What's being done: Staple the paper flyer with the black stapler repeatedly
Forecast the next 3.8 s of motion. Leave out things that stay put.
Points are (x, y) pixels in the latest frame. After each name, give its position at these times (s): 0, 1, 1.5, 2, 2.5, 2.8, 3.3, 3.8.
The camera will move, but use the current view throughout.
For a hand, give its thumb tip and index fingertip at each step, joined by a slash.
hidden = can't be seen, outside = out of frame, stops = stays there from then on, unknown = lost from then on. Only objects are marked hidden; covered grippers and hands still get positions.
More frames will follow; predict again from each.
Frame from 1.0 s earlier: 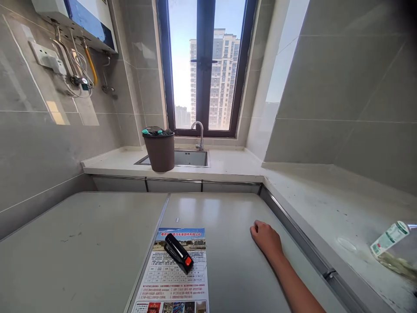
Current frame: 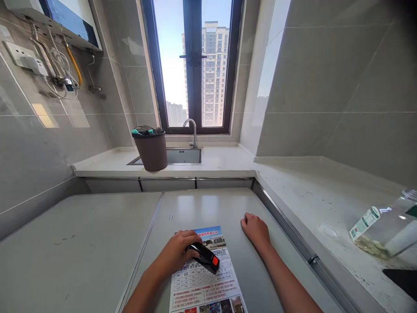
black stapler: (203, 256) (209, 246) (210, 242) (213, 245) (211, 244) (209, 246) (205, 235) (219, 234)
printed paper flyer: (205, 278) (214, 278) (215, 285) stops
left hand: (198, 251)/(204, 247) (199, 258)/(205, 237) (200, 252)/(202, 244) (201, 254)/(202, 245) (200, 255)/(202, 245) (201, 257)/(201, 244) (187, 226)/(195, 228) (180, 228)/(181, 217)
right hand: (246, 219)/(246, 224) (211, 258)/(206, 241) (214, 250)/(207, 238) (229, 246)/(215, 233) (226, 246)/(214, 231) (216, 254)/(208, 243) (218, 238)/(205, 236) (220, 239)/(216, 227)

